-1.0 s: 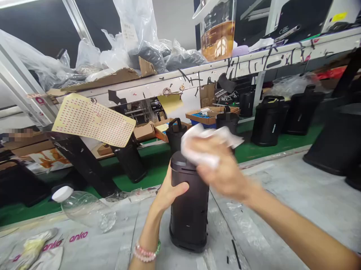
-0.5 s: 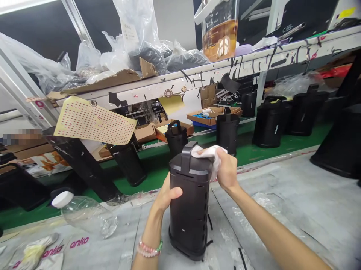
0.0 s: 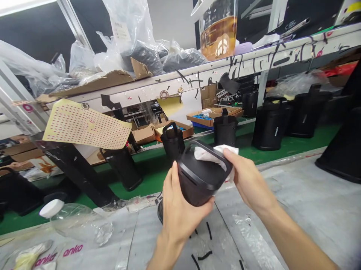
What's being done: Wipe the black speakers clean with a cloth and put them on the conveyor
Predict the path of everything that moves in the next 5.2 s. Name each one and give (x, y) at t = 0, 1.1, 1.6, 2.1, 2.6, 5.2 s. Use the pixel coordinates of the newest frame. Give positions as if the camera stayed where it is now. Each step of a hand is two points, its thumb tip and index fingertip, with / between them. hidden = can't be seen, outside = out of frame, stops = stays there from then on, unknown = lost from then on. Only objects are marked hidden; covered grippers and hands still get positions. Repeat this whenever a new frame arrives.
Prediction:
black Merkury speaker with handle: (192, 184) (195, 203) (203, 213) (215, 226) (217, 182) hidden
white wiping cloth: (217, 156) (216, 181) (227, 184) (239, 189) (239, 176) (323, 243)
left hand: (210, 198)/(172, 161) (205, 206)/(182, 161) unknown
right hand: (223, 148)/(208, 156) (213, 199)/(190, 179) unknown

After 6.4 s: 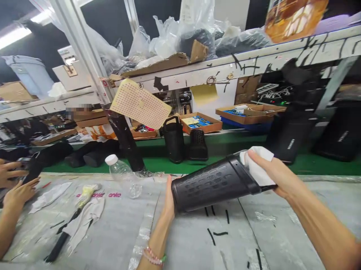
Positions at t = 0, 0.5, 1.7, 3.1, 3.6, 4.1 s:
black Merkury speaker with handle: (217, 184) (225, 196) hidden (246, 210) (232, 202) (230, 196)
white wiping cloth: (258, 164) (302, 166) (245, 178) (322, 209) (294, 191) (292, 187)
left hand: (170, 174)/(183, 177) (194, 186)/(188, 174) unknown
right hand: (243, 155)/(244, 157) (290, 165)/(279, 164) (237, 183)/(234, 171) (304, 197)/(304, 206) (280, 185)/(281, 194) (289, 177)/(283, 181)

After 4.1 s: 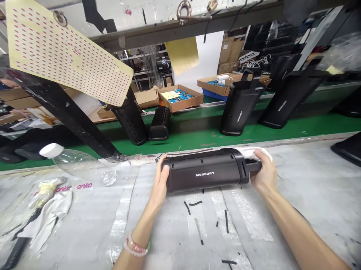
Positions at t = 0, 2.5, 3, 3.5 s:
black Merkury speaker with handle: (206, 170) (200, 124) (195, 127) (195, 129)
white wiping cloth: (261, 154) (298, 101) (274, 105) (279, 106)
right hand: (260, 145)/(254, 150) (305, 99)/(288, 118) (279, 101)/(268, 115) (284, 103)/(275, 118)

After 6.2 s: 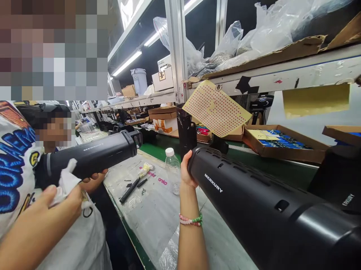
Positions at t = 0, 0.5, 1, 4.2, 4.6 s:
black Merkury speaker with handle: (265, 214) (269, 212) (274, 214) outside outside
right hand: (205, 159)/(211, 154) (213, 161)/(211, 155) (206, 162)/(213, 157) outside (302, 156)/(291, 149)

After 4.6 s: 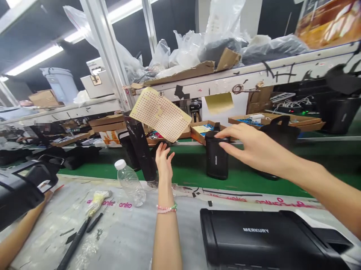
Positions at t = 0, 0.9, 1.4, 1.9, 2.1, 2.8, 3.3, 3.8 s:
black Merkury speaker with handle: (265, 240) (265, 240) (265, 240) (256, 247) (273, 266) outside outside (275, 267)
small round arrow sticker: hidden hidden hidden hidden (281, 268) outside outside (246, 253)
left hand: (169, 149)/(165, 143) (166, 143)/(161, 138) (168, 147)/(163, 140) (221, 214)/(227, 217) (222, 228)/(230, 229) (224, 239)/(233, 236) (247, 259)/(233, 241) (238, 239)/(230, 232)
right hand: (222, 142)/(216, 139) (164, 138)/(165, 139) (163, 136)/(164, 139) (254, 219)/(257, 229) (283, 269)/(273, 268) outside outside outside

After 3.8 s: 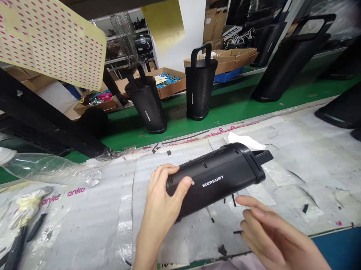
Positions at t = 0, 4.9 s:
black Merkury speaker with handle: (213, 180) outside
right hand: (248, 206)/(232, 203) outside

